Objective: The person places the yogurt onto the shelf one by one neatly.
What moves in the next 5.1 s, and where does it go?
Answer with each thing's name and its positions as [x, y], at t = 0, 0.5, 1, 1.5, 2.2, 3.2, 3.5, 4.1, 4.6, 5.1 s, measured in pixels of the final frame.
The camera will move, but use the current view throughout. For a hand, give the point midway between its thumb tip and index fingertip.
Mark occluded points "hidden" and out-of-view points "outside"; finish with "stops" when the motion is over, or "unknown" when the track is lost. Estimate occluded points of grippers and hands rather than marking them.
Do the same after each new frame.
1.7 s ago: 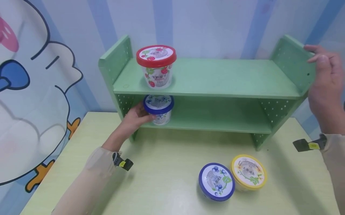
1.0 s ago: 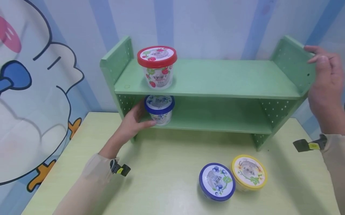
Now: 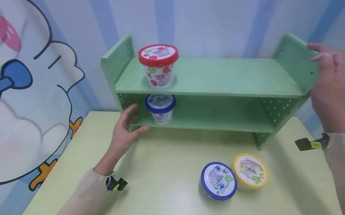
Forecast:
left hand: [145, 115] [148, 121] [155, 130] [167, 140] [183, 151] [198, 165] [201, 168] [206, 171] [208, 172] [210, 174]

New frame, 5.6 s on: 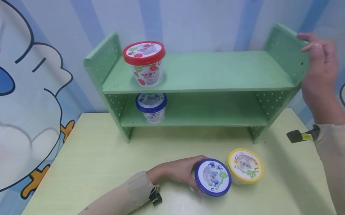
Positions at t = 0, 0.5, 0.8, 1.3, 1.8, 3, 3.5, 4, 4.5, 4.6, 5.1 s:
blue-lidded yogurt cup: [213, 178] [212, 175] [211, 172] [211, 163] [209, 154] [210, 133] [212, 130] [216, 129] [221, 125] [221, 125] [225, 120]
left hand: [205, 171] [203, 168] [205, 167] [205, 159] [204, 150] [205, 129] [206, 126] [209, 126] [211, 123] [211, 122] [214, 119]

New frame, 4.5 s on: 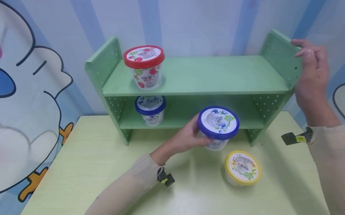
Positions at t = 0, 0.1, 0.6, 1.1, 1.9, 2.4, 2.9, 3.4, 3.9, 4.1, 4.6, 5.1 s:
blue-lidded yogurt cup: [218, 127] [219, 127] [222, 122] [225, 119] [228, 116] [230, 114] [233, 112] [234, 111] [237, 111] [237, 111] [242, 110] [244, 110]
left hand: [209, 125] [209, 124] [212, 121] [215, 119] [217, 116] [219, 114] [220, 111] [223, 110] [225, 108] [225, 108] [228, 108] [231, 108]

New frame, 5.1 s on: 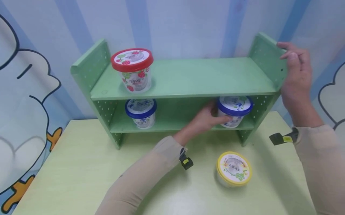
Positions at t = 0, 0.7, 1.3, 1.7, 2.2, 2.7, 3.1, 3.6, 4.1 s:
left hand: [222, 110] [226, 110] [223, 108] [223, 109] [222, 109] [222, 110] [221, 108] [217, 107] [215, 107]

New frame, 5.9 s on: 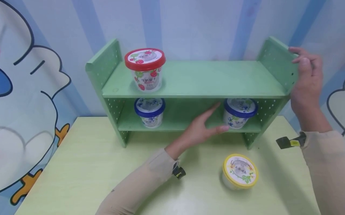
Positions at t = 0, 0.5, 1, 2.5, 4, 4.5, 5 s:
left hand: [218, 113] [218, 118] [220, 121] [226, 145] [224, 159] unknown

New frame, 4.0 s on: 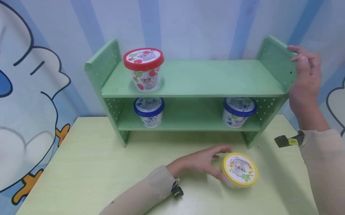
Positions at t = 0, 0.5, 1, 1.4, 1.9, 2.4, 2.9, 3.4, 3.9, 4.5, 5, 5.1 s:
yellow-lidded yogurt cup: [239, 171] [239, 171] [239, 171] [240, 171] [240, 171] [240, 171] [241, 171] [241, 171] [241, 169] [241, 166] [240, 162] [240, 160]

